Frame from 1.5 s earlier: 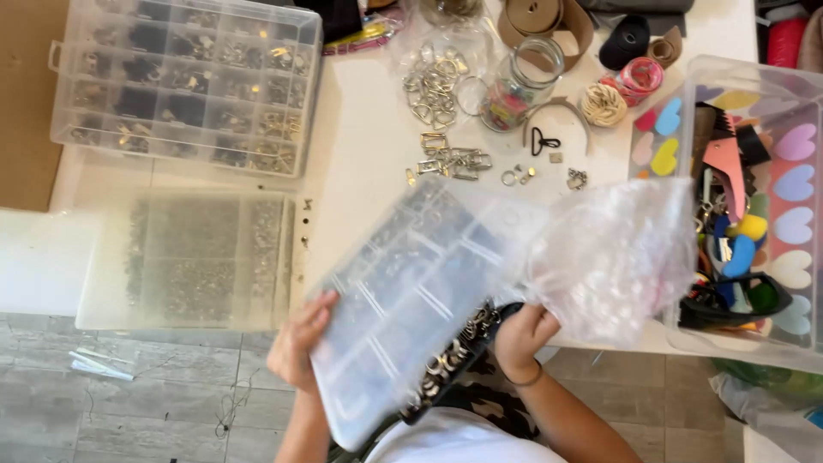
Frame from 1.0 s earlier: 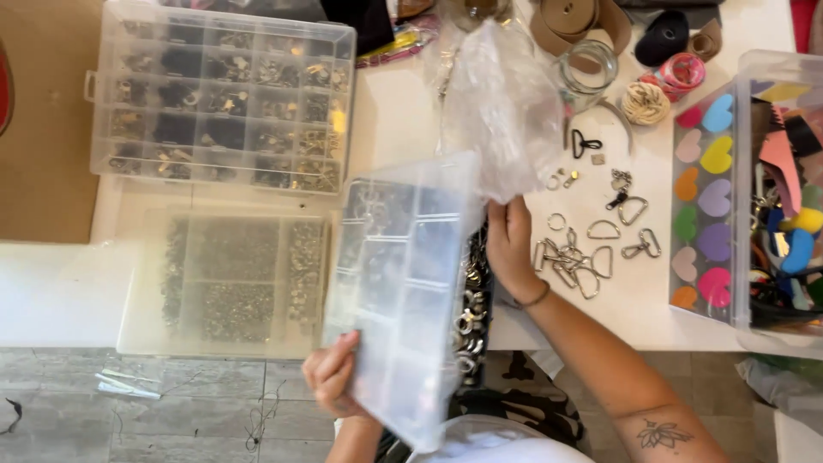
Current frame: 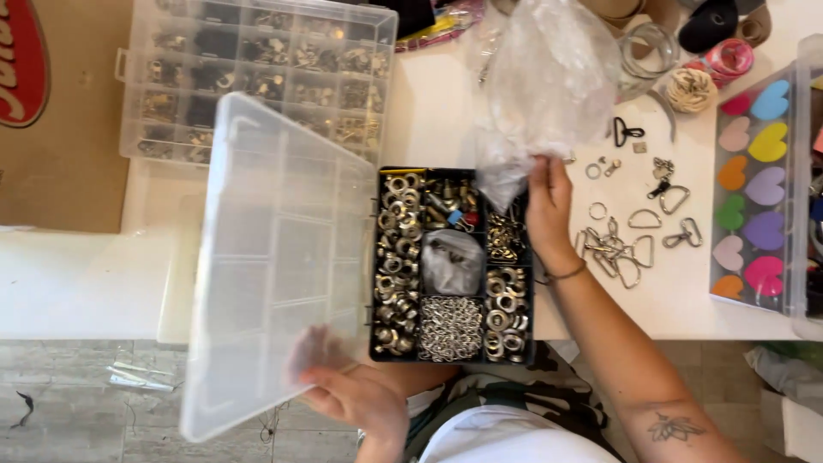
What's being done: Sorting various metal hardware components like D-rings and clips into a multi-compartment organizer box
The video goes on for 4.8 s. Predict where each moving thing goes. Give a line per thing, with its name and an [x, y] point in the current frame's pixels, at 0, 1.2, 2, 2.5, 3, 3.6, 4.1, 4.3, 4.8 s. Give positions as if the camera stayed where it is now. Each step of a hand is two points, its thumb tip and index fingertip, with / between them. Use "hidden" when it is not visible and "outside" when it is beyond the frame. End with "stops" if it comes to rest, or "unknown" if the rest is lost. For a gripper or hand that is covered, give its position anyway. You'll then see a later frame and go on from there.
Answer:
frosted white plastic bag: [547, 90] [515, 260] [591, 308] [583, 303] [622, 302] [582, 298] [631, 303] [633, 304] [602, 313]
left hand: [308, 375]/[304, 355] [466, 266]/[468, 250] [548, 298]/[551, 286] [613, 318]/[586, 280] [569, 306]/[590, 260] [597, 332]/[617, 329] [626, 338]/[629, 332] [627, 354]/[623, 353] [581, 339]/[578, 302]
right hand: [539, 161]/[524, 163] [592, 218]/[586, 230] [625, 271]/[618, 237] [595, 323]/[587, 294] [632, 284]/[636, 259] [615, 298]/[602, 267] [638, 323]/[621, 316] [632, 303]/[627, 302] [636, 339]/[624, 330]

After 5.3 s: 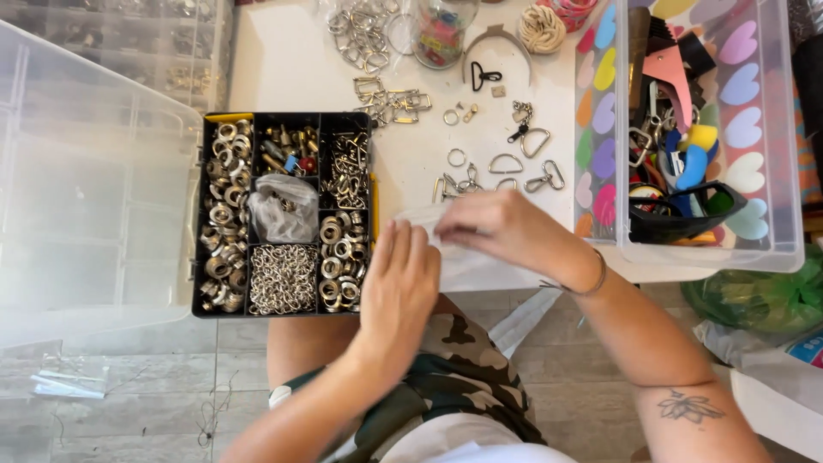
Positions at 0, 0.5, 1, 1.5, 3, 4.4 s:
frosted white plastic bag: [450, 247] [429, 226] [436, 215] [437, 224] [443, 222] [446, 222]
bunch of rectangular metal buckles: [391, 103] [382, 114] [436, 100] [442, 203] [433, 225] [433, 225]
small cluster of metal slider buckles: hidden hidden hidden [468, 114] [475, 124] [443, 224]
left hand: [427, 259]/[424, 250] [425, 272]/[452, 256] [454, 249]/[445, 233] [449, 247]/[449, 242] [454, 255]/[452, 246] [456, 258]/[453, 250]
right hand: [439, 231]/[438, 229] [372, 131]/[375, 108] [418, 88]/[434, 101] [416, 170]/[426, 195] [470, 140]/[478, 121] [442, 137]/[451, 116]

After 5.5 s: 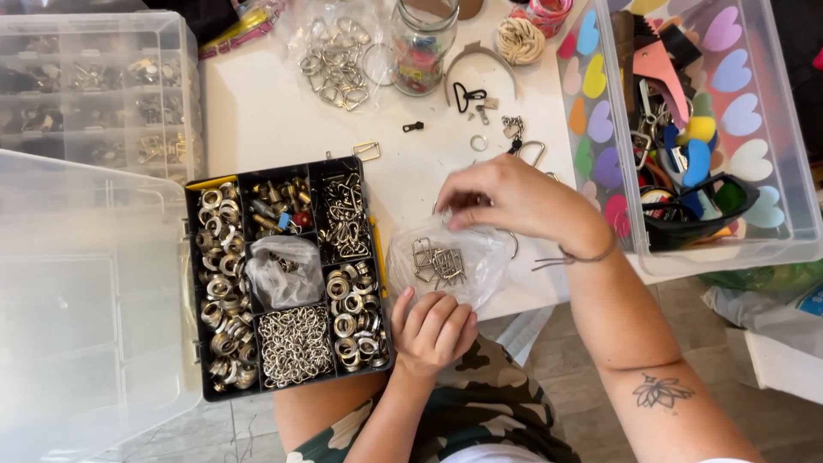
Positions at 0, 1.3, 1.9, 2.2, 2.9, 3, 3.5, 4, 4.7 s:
frosted white plastic bag: [449, 261] [440, 263] [426, 271] [421, 272] [435, 272] [435, 271] [430, 272] [439, 291] [439, 291]
clear glossy plastic bag: [337, 51] [337, 51] [335, 60] [334, 53] [330, 78] [332, 81] [352, 96] [450, 155] [444, 236]
bunch of silver D-rings: [336, 64] [336, 64] [336, 64] [327, 72] [306, 81] [308, 87] [332, 105] [398, 165] [426, 254]
left hand: [474, 317]/[468, 309] [471, 308]/[467, 303] [464, 326]/[461, 311] [468, 318]/[468, 304] [473, 310]/[474, 302] [473, 310]/[474, 301] [470, 319]/[468, 300] [408, 323]/[356, 306] [359, 217]/[373, 200]
right hand: [442, 229]/[447, 212] [335, 69]/outside [363, 103]/[339, 112] [289, 112]/[300, 42] [287, 121]/[276, 66] [288, 126]/[285, 83] [323, 115]/[318, 111] [366, 178]/[393, 186] [419, 257]/[413, 237]

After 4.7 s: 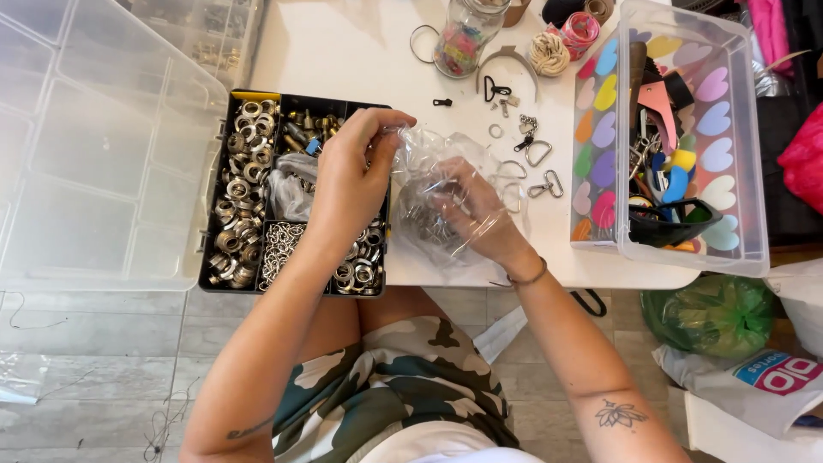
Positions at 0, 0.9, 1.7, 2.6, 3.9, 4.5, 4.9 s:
clear glossy plastic bag: [453, 195] [479, 209] [457, 215] [467, 109] [489, 42] [505, 135] [491, 151]
bunch of silver D-rings: [435, 206] [448, 226] [439, 228] [437, 223] [453, 217] stops
left hand: [395, 138]/[413, 123] [491, 146]/[517, 137] [435, 204]/[445, 162] [447, 59]/[410, 59] [467, 94]/[479, 56] [495, 86]/[445, 79] [410, 225]/[399, 178]
right hand: [433, 198]/[429, 183] [444, 209]/[456, 179] [422, 230]/[431, 185] [416, 236]/[420, 203] [468, 188]/[524, 129] [491, 190]/[497, 176] [482, 185]/[489, 179]

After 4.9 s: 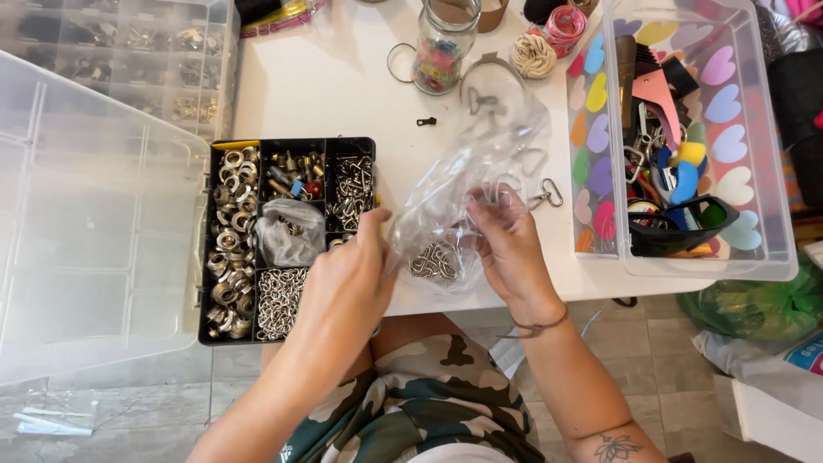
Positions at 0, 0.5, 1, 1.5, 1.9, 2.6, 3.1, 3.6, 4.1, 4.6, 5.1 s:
frosted white plastic bag: [437, 260] [437, 260] [437, 260] [437, 260] [437, 260] [446, 258] [471, 249] [477, 254] [467, 253] [481, 253] [470, 258]
clear glossy plastic bag: [473, 174] [507, 189] [521, 196] [373, 117] [318, 64] [305, 76] stops
bunch of silver D-rings: [433, 261] [433, 261] [433, 261] [433, 261] [433, 261] [433, 261] [465, 256] [476, 258] [465, 265] [473, 265] [480, 263]
left hand: [397, 260]/[380, 213] [374, 206]/[381, 206] [383, 206]/[386, 208] [215, 19]/outside [185, 41]/[193, 31] [445, 223]/[415, 182] [432, 221]/[436, 206] [417, 238]/[436, 236] [432, 239]/[410, 213] [450, 241]/[457, 263] [417, 235]/[439, 238]
right hand: [470, 207]/[478, 199] [464, 248]/[493, 247] [503, 241]/[492, 226] [449, 233]/[452, 202] [459, 221]/[460, 216] [476, 206]/[472, 189] [510, 237]/[510, 224] [529, 224]/[529, 204] [473, 265]/[479, 229] [513, 205]/[503, 197] [498, 262]/[502, 245]

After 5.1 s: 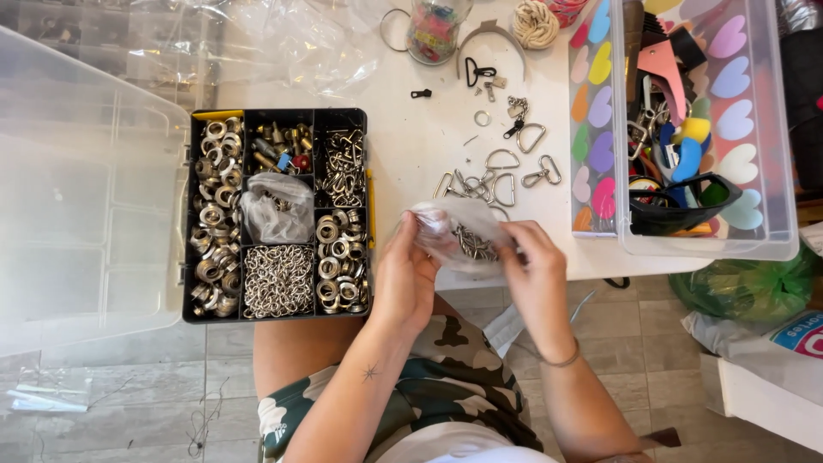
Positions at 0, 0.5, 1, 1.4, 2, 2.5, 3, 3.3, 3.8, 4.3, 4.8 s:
frosted white plastic bag: [463, 237] [466, 238] [473, 244] [457, 246] [457, 244] [459, 239] [333, 156] [321, 155] [275, 104] [277, 210] [270, 215]
bunch of silver D-rings: [473, 242] [468, 243] [466, 244] [458, 245] [452, 243] [447, 234] [305, 130] [288, 131] [212, 74] [239, 204] [229, 205]
left hand: [408, 213]/[431, 216] [428, 226]/[415, 190] [457, 207]/[454, 209] [421, 201]/[433, 188] [443, 242]/[417, 205] [433, 231]/[433, 238] [311, 159]/[312, 145] [295, 171]/[281, 122] [233, 124]/[219, 63] [221, 217]/[249, 188] [259, 238]/[230, 191]
right hand: [492, 242]/[497, 224] [495, 216]/[489, 193] [499, 206]/[498, 180] [489, 233]/[481, 221] [483, 244]/[494, 218] [477, 233]/[474, 212] [354, 132]/[344, 110] [341, 146]/[335, 113] [316, 103]/[308, 70] [304, 195]/[271, 165] [288, 203]/[285, 177]

